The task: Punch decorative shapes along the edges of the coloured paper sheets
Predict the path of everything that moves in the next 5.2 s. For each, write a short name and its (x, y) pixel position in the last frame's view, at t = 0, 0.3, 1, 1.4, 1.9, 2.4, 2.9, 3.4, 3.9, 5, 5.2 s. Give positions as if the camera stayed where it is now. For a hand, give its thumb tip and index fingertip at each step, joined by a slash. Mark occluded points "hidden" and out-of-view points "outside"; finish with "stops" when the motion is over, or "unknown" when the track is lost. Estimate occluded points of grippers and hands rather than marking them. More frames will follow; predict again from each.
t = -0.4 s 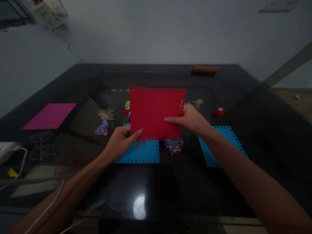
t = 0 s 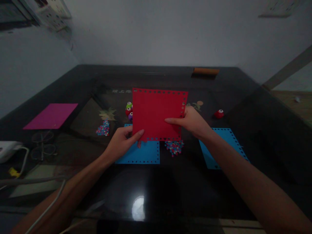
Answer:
red paper sheet with punched edges: (159, 116) (162, 115) (192, 121) (196, 123) (197, 123) (197, 121) (197, 120) (197, 120) (199, 119) (210, 110) (210, 111)
purple craft punch: hidden hidden (146, 117) (146, 117) (146, 117) (146, 117) (146, 116) (146, 116) (157, 114) (180, 129) (180, 129)
left hand: (144, 131)/(140, 143) (144, 131)/(142, 142) (173, 136)/(171, 145) (177, 136)/(174, 145) (175, 133)/(171, 143) (142, 115)/(142, 111) (141, 118)/(142, 113) (141, 118)/(141, 113) (151, 119)/(151, 113) (175, 134)/(173, 127) (175, 134)/(173, 129)
right hand: (165, 120)/(166, 117) (168, 119)/(168, 114) (200, 126)/(196, 121) (204, 128)/(199, 124) (202, 129)/(199, 124) (201, 127)/(199, 122) (201, 126)/(199, 122) (201, 126)/(200, 122) (202, 126)/(200, 121) (208, 122)/(209, 114) (208, 124)/(207, 118)

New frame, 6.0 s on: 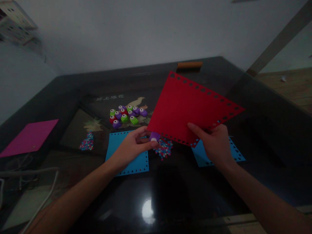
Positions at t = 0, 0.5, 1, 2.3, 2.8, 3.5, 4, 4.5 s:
red paper sheet with punched edges: (188, 109) (187, 110) (183, 114) stops
right hand: (188, 123)/(188, 119) (186, 125)/(187, 123) (182, 127)/(182, 124) stops

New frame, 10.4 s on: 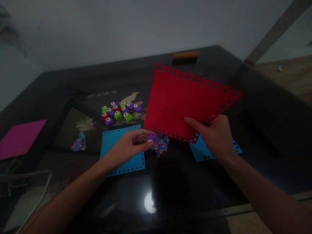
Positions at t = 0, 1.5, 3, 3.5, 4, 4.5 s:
red paper sheet with punched edges: (184, 104) (182, 103) (196, 91) (224, 111) (216, 135) (217, 135)
purple craft punch: (153, 140) (150, 139) (152, 137) (167, 119) (187, 95) (195, 92)
left hand: (156, 143)/(156, 138) (154, 136)/(156, 136) (153, 134)/(157, 133) (169, 126)/(171, 117) (188, 99)/(188, 95) (199, 93)/(197, 89)
right hand: (184, 118)/(185, 112) (187, 113)/(184, 111) (203, 101)/(200, 93) (239, 112)/(231, 113) (229, 128)/(217, 124) (231, 128)/(219, 123)

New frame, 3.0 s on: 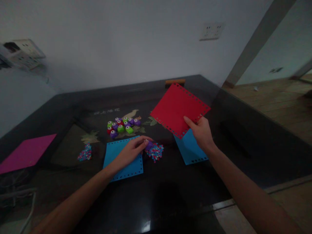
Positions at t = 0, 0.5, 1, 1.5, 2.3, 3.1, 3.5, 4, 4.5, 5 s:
red paper sheet with punched edges: (179, 109) (203, 123) (200, 141) (202, 141) (202, 139) (198, 141) stops
purple craft punch: (149, 144) (160, 130) (176, 112) (183, 110) stops
left hand: (149, 141)/(153, 141) (162, 136)/(164, 128) (178, 115)/(178, 111) (186, 110)/(185, 107) (176, 139)/(182, 137) (179, 153)/(182, 144) stops
right hand: (184, 116)/(183, 111) (210, 123)/(207, 124) (206, 136)/(199, 133) (207, 135)/(200, 133) (205, 135)/(200, 132) (203, 137)/(203, 133) stops

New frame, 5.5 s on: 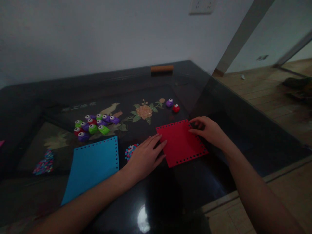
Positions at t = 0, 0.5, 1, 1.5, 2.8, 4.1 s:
red paper sheet with punched edges: (181, 142) (182, 144) (182, 145) (181, 148) (148, 159) (148, 159)
left hand: (163, 155)/(166, 142) (163, 156)/(166, 145) (163, 157)/(167, 145) (164, 154)/(168, 142) (91, 155)/(92, 140) (86, 155)/(88, 147)
right hand: (190, 130)/(190, 124) (189, 133)/(189, 126) (190, 134)/(190, 127) (191, 129)/(191, 126) (111, 148)/(112, 135) (112, 151)/(108, 141)

